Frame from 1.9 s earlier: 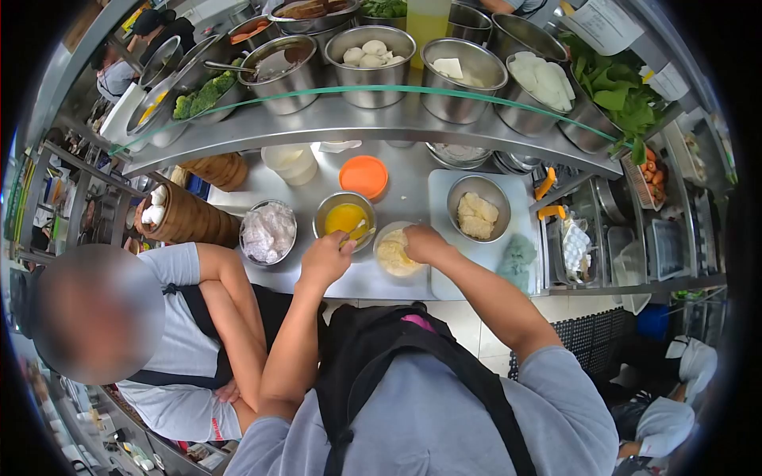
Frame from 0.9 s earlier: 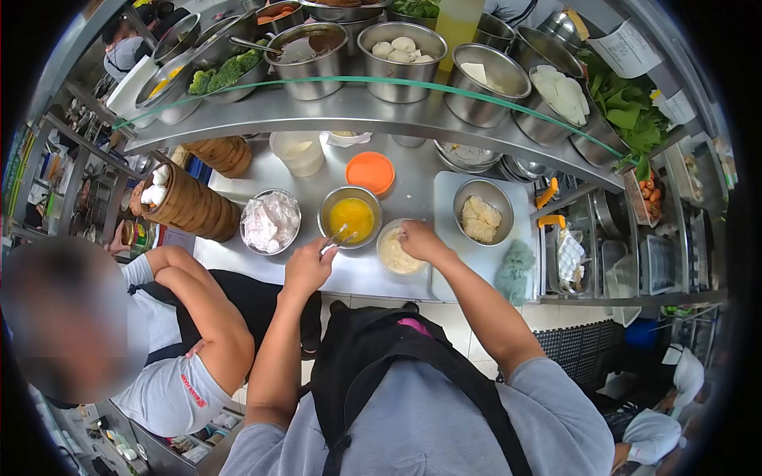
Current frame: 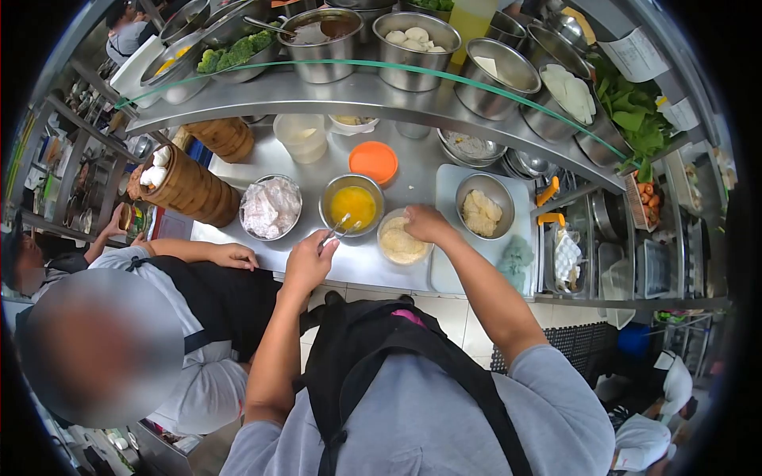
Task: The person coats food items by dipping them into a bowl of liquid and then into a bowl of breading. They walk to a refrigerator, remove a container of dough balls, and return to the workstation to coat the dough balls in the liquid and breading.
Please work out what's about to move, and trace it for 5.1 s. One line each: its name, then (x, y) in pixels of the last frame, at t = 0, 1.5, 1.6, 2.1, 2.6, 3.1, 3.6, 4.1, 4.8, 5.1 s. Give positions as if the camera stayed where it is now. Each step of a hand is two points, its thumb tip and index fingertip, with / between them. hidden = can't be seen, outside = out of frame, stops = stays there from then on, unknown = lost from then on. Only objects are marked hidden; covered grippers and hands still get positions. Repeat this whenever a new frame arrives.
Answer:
small metal tongs: (337, 228) (382, 234) (386, 236) (386, 240) (386, 235) (383, 232) (380, 229) (379, 230) (373, 238) (371, 236)
left hand: (336, 239)/(330, 229) (375, 246)/(375, 239) (378, 250)/(378, 243) (378, 253)/(378, 246) (378, 248)/(378, 240) (374, 246)/(375, 239) (373, 240)/(375, 233) (370, 246)/(372, 239) (364, 253)/(366, 248) (361, 251)/(363, 247)
right hand: (407, 224)/(405, 218) (399, 237)/(397, 231) (397, 241)/(396, 225) (405, 229)/(407, 222) (396, 236)/(392, 221) (401, 228)/(401, 220) (394, 244)/(396, 236) (401, 231)/(401, 224) (399, 232)/(400, 224) (390, 230)/(391, 226)

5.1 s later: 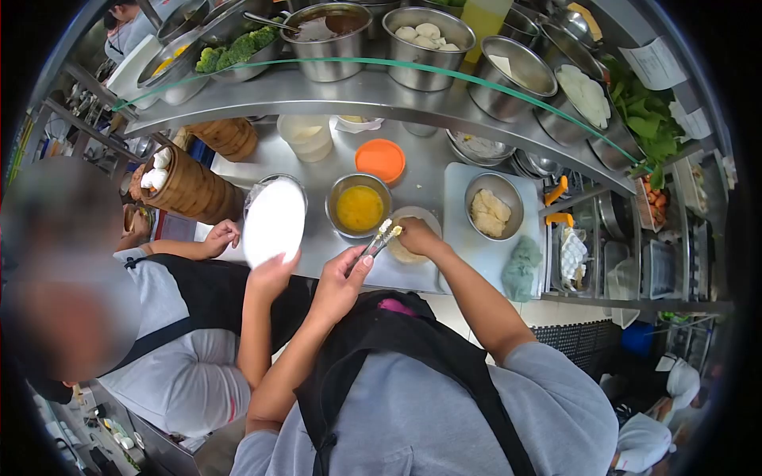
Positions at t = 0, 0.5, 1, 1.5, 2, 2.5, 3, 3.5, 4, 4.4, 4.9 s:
small metal tongs: (380, 240) (389, 245) (395, 244) (402, 246) (398, 246) (377, 249) (377, 257) (380, 262) (344, 238) hidden hidden
breaded fillet piece: (408, 241) (407, 241) (406, 242) (479, 192) (475, 209) (486, 200) (487, 211) stops
left hand: (370, 257)/(371, 251) (379, 263)/(382, 255) (385, 260)/(390, 254) (391, 261)/(394, 254) (388, 261)/(391, 257) (371, 256)/(371, 252) (369, 270)/(371, 269) (373, 273)/(378, 273) (347, 251)/(338, 245) (311, 251)/(293, 243) (281, 240)/(275, 232)
right hand: (398, 231)/(399, 226) (403, 234)/(410, 216) (411, 231)/(408, 225) (490, 192)/(491, 183) (478, 203)/(479, 200) (471, 201)/(469, 196) (436, 213)/(432, 216) (426, 226)/(421, 229) (456, 221)/(447, 224) (453, 216)/(443, 220) (453, 215)/(443, 218)

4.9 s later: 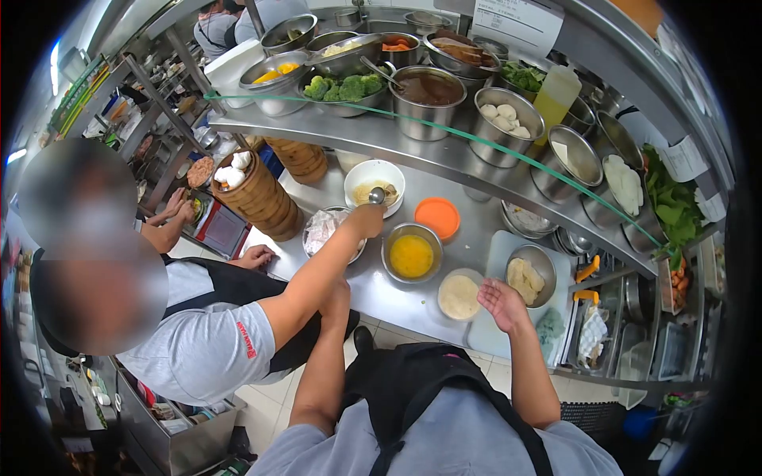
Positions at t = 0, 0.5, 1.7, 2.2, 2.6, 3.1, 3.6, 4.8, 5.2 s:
small metal tongs: hidden hidden (411, 258) hidden hidden hidden (408, 244) (414, 252) (453, 293)
breaded fillet piece: hidden hidden hidden hidden hidden hidden (425, 255) (427, 260) (465, 298)
left hand: (337, 267)/(333, 259) (333, 259)/(330, 262) (409, 257)/(408, 267) (405, 259)/(391, 257) (413, 256)/(395, 242) (410, 256)/(397, 244) (403, 245)/(395, 249) (408, 250)/(397, 256) (450, 290)/(434, 288)
right hand: (495, 277)/(485, 279) (498, 282)/(488, 283) (518, 304)/(508, 302) (510, 299)/(500, 297) (516, 305)/(506, 302) (509, 298)/(501, 294) (468, 298)/(468, 281) (477, 280)/(474, 273) (494, 269)/(490, 264)

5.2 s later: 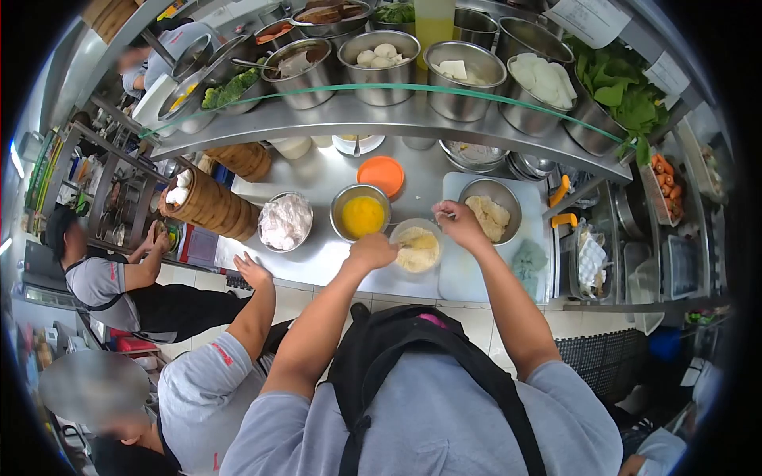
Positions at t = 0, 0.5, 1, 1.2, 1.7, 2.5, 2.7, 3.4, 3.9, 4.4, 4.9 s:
small metal tongs: (404, 246) (387, 248) (315, 239) (313, 228) (338, 237) (343, 237) (318, 215) (276, 223) stops
left hand: (397, 243)/(385, 246) (378, 248)/(369, 256) (298, 246)/(306, 259) (296, 237)/(308, 248) (326, 247)/(337, 256) (331, 245)/(343, 255) (314, 224)/(325, 234) (284, 231)/(272, 230) stops
right hand: (438, 212)/(434, 207) (416, 244)/(408, 237) (420, 245)/(410, 234) (418, 243)/(415, 224) (414, 258)/(417, 255) (417, 239)/(417, 233) (413, 248)/(414, 245) (410, 249)/(411, 228) (407, 232)/(409, 230) (404, 241)/(404, 225) (414, 236)/(416, 229)

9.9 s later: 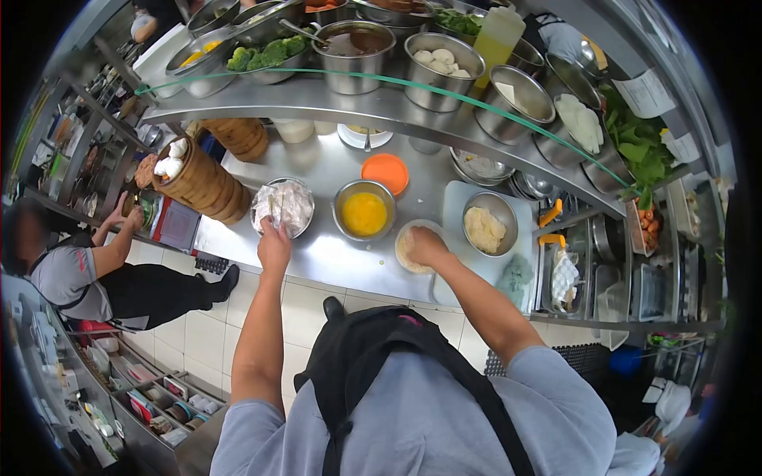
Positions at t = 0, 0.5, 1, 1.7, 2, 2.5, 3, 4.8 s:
small metal tongs: (276, 211) (276, 211) (276, 212) (350, 237) (411, 238) hidden hidden hidden
breaded fillet piece: (412, 245) (416, 244) (478, 218) (483, 228) (483, 228) (483, 228) (483, 228) hidden
left hand: (282, 221)/(270, 216) (284, 221)/(268, 213) (282, 222)/(271, 216) (359, 234)/(354, 226) (418, 252)/(409, 243) (322, 213)/(310, 209) (277, 202)/(263, 202) (184, 403)/(189, 405)
right hand: (412, 246)/(413, 233) (419, 244)/(418, 235) (480, 216)/(480, 208) (500, 223)/(500, 220) (507, 215)/(511, 219) (513, 230)/(514, 216) (517, 206)/(518, 196) (82, 337)/(84, 332)

